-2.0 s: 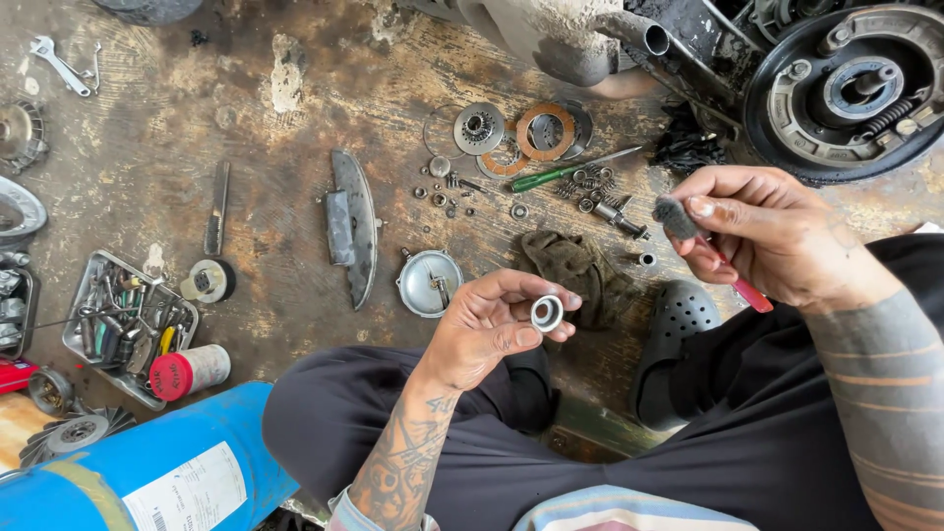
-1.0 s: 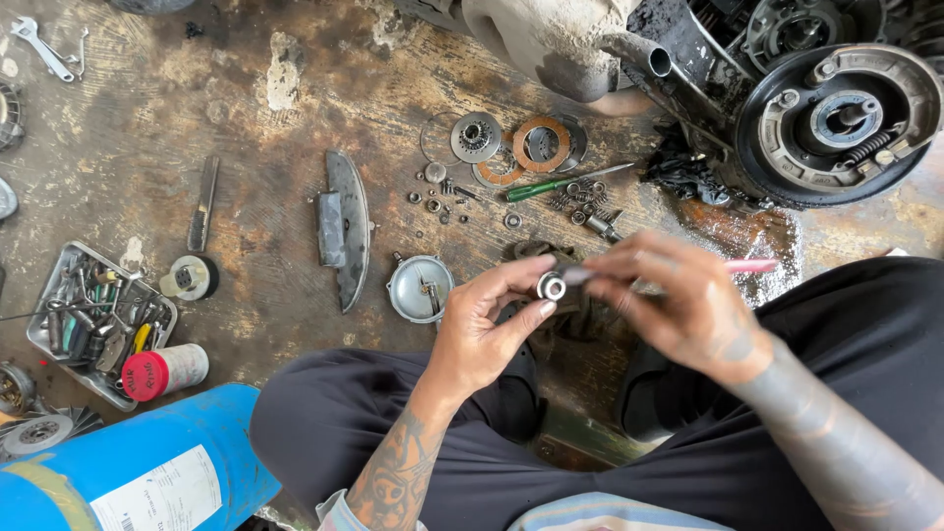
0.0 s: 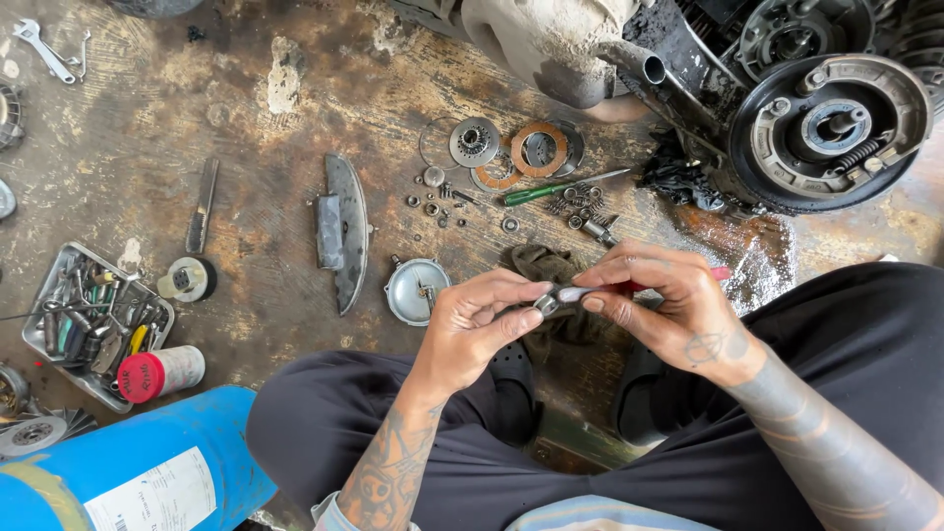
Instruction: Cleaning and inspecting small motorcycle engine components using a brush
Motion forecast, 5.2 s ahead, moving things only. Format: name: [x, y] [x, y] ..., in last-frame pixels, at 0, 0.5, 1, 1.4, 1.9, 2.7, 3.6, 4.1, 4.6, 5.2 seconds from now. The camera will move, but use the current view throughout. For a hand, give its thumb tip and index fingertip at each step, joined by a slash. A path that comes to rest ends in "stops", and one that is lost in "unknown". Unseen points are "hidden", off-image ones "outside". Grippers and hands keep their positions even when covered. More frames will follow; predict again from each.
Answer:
red-handled toothbrush: [634, 285] [644, 282] [649, 282] [666, 270] [669, 265] [620, 274] [621, 291] [638, 274] [637, 279] [629, 296]
small metal spring cup: [546, 305] [551, 306] [553, 310] [555, 303] [532, 286] [546, 290] [542, 286] [529, 276] [534, 279] [541, 282]
left hand: [533, 322]/[541, 294] [539, 320]/[532, 279] [541, 325]/[536, 279] [543, 321]/[534, 282] [521, 296]/[504, 272] [539, 312]/[535, 266] [534, 300]/[534, 255] [518, 286]/[519, 247] [521, 291]/[523, 257] [537, 299]/[523, 249]
right hand: [593, 305]/[581, 289] [592, 303]/[580, 286] [593, 312]/[576, 292] [598, 294]/[587, 280] [594, 280]/[588, 270] [584, 274]/[572, 264] [573, 294]/[567, 273] [584, 291]/[579, 283] [584, 293]/[576, 283] [574, 306]/[571, 290]

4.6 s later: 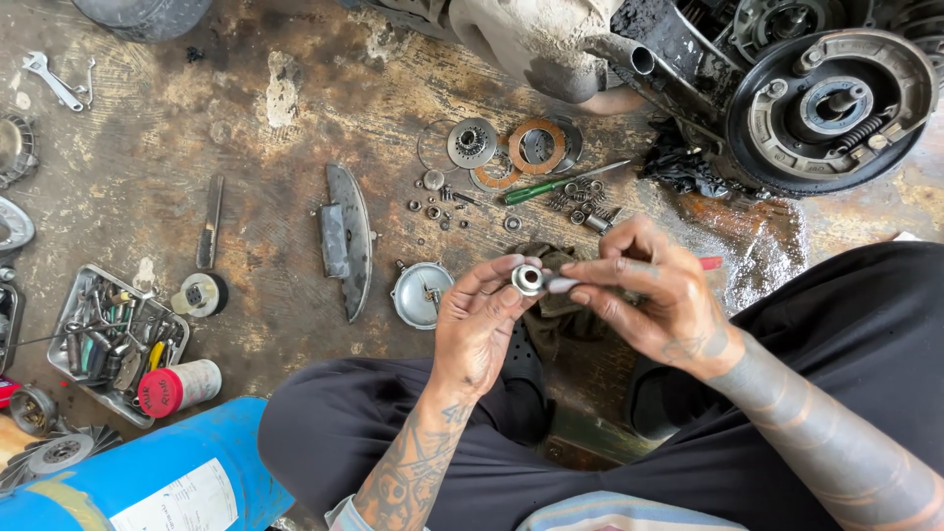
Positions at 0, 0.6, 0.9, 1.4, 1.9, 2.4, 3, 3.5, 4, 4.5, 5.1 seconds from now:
red-handled toothbrush: [628, 274] [621, 292] [618, 304] [611, 310] [616, 309] [618, 292] [622, 297] [641, 291] [651, 285] [635, 296] [620, 298]
small metal spring cup: [528, 279] [535, 281] [532, 287] [531, 288] [533, 287] [540, 290] [530, 285] [538, 298] [513, 275] [527, 285] [528, 278]
left hand: [516, 291]/[516, 257] [532, 298]/[515, 249] [535, 308]/[509, 243] [540, 305]/[511, 250] [537, 304]/[517, 272] [549, 313]/[533, 259] [535, 305]/[515, 254] [552, 315]/[542, 261] [513, 291]/[494, 249] [525, 299]/[517, 260] [524, 291]/[518, 255]
right hand: [576, 291]/[567, 281] [566, 304]/[563, 288] [560, 309]/[556, 296] [554, 305]/[549, 287] [555, 306]/[553, 293] [568, 284]/[562, 270] [569, 296]/[566, 281] [563, 311]/[555, 294] [576, 292]/[570, 282] [581, 298]/[576, 280] [571, 291]/[565, 273]

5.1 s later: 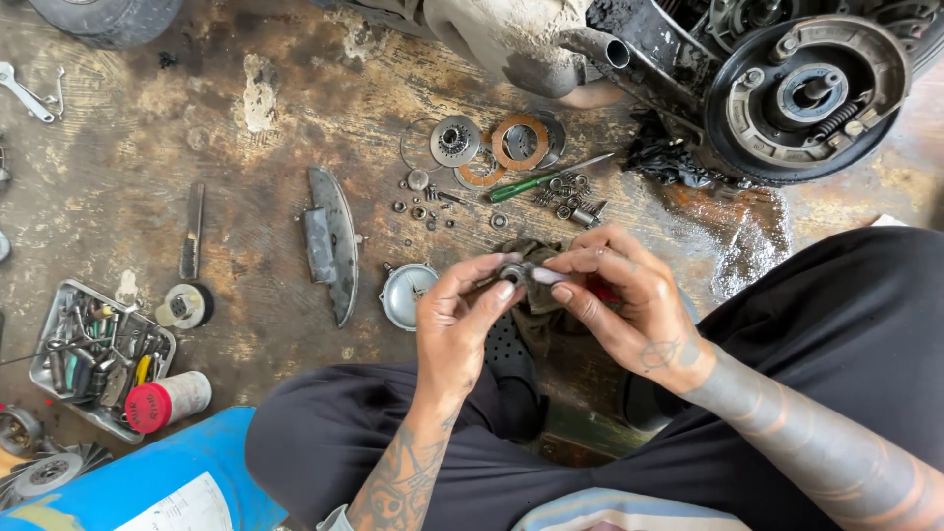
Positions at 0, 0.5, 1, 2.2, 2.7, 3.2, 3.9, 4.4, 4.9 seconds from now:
red-handled toothbrush: [602, 292] [597, 274] [601, 283] [606, 274] [609, 274] [611, 277] [616, 274] [624, 273] [696, 270]
small metal spring cup: [512, 276] [520, 292] [539, 284] [510, 281] [513, 281] [516, 285] [524, 295] [543, 303] [299, 254]
left hand: [509, 288]/[502, 253] [534, 306]/[520, 250] [539, 308]/[507, 249] [505, 297]/[495, 264] [503, 289]/[503, 264] [505, 292]/[505, 267] [514, 305]/[512, 271] [538, 325]/[531, 286] [307, 275]/[273, 227]
right hand: [553, 287]/[547, 269] [549, 284]/[546, 257] [553, 285]/[542, 259] [556, 292]/[551, 281] [559, 301]/[549, 292] [561, 305]/[551, 294] [567, 288]/[557, 270] [583, 303]/[558, 277] [653, 266]/[650, 234]

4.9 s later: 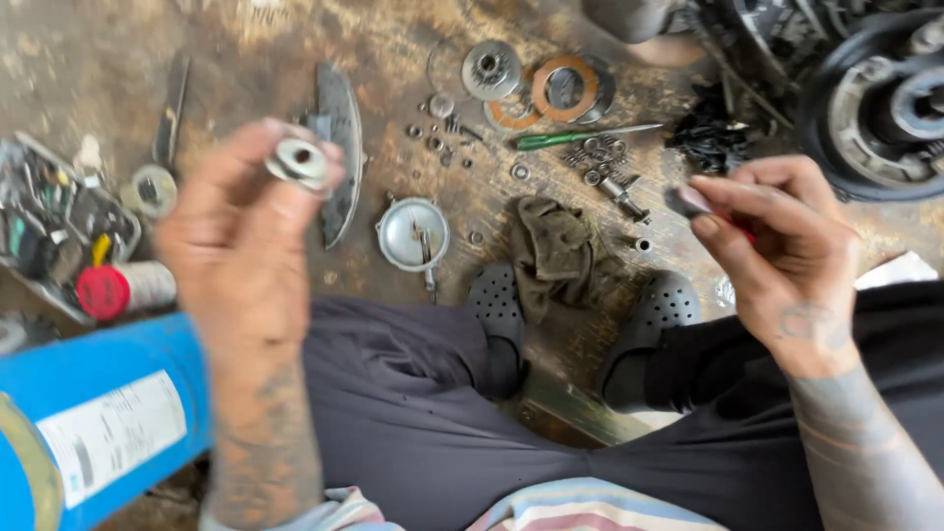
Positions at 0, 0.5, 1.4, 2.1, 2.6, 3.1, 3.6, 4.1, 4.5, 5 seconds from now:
red-handled toothbrush: [745, 232] [777, 364] [751, 389] [789, 368] [796, 375] [797, 378] [770, 384] [766, 385] [773, 385] [780, 380]
small metal spring cup: [299, 162] [383, 274] [467, 264] [445, 267] [445, 267] [445, 267] [445, 267] [469, 290] [484, 304] [501, 307]
small metal spring cup: [475, 237] [475, 237] hidden hidden [489, 305] [493, 304] hidden hidden hidden hidden
left hand: [306, 194]/[267, 128] [416, 292]/[415, 259] [515, 291]/[509, 252] [505, 326]/[499, 311] [502, 318]/[497, 301] [506, 316]/[498, 297] [507, 313]/[501, 301] [506, 328]/[511, 312] [518, 325]/[511, 300] [517, 325]/[508, 300]
right hand: [695, 224]/[699, 187] [750, 367]/[748, 335] [723, 393]/[717, 370] [755, 374]/[751, 349] [762, 383]/[755, 357] [760, 385]/[752, 356] [739, 394]/[731, 365] [735, 395]/[727, 366] [740, 393]/[733, 364] [750, 390]/[744, 363]

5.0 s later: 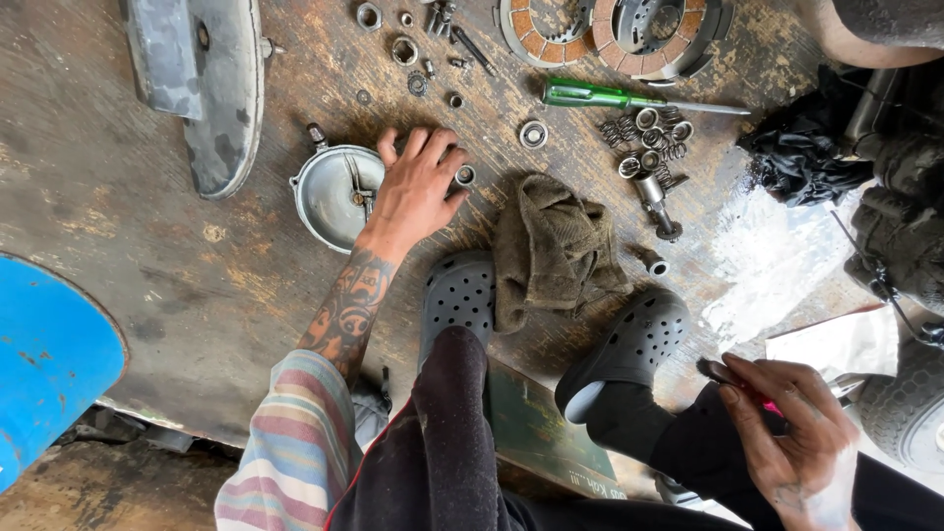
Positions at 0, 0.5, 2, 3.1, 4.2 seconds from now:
red-handled toothbrush: [761, 400] [762, 399] [752, 405] [772, 427] [779, 432]
left hand: [466, 190]/[466, 154] [468, 188]/[469, 152] [501, 191]/[493, 150] [587, 194]/[605, 179] [612, 227]/[635, 199]
right hand: [724, 393]/[731, 366] [724, 391]/[729, 364] [714, 398]/[719, 366] [707, 411]/[710, 378] [710, 409]/[711, 374]

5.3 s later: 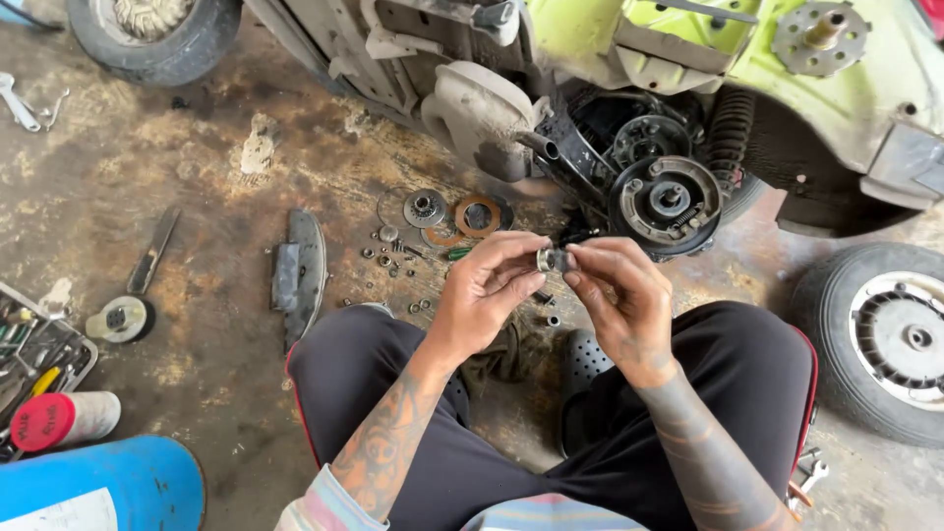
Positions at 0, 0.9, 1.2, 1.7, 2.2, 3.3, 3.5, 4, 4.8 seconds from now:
red-handled toothbrush: [599, 277] [625, 262] [622, 273] [633, 268] [645, 257] [660, 253] [663, 246] [667, 240] [667, 260]
small metal spring cup: [547, 260] [555, 267] [546, 255] [547, 249] [568, 244] [560, 230] [562, 226] [569, 233] [566, 235]
left hand: [543, 281]/[547, 244] [543, 284]/[558, 250] [534, 276]/[548, 238] [535, 271]/[544, 234] [558, 267]/[569, 230] [549, 254]/[559, 213] [548, 254]/[559, 216] [559, 254]/[572, 214] [562, 256]/[571, 206]
right hand: [566, 270]/[572, 249] [600, 255]/[598, 237] [592, 264]/[588, 247] [590, 258]/[592, 244] [593, 253]/[593, 237] [614, 255]/[605, 239] [612, 249]/[610, 236] [613, 247]/[605, 232] [602, 265]/[599, 250]

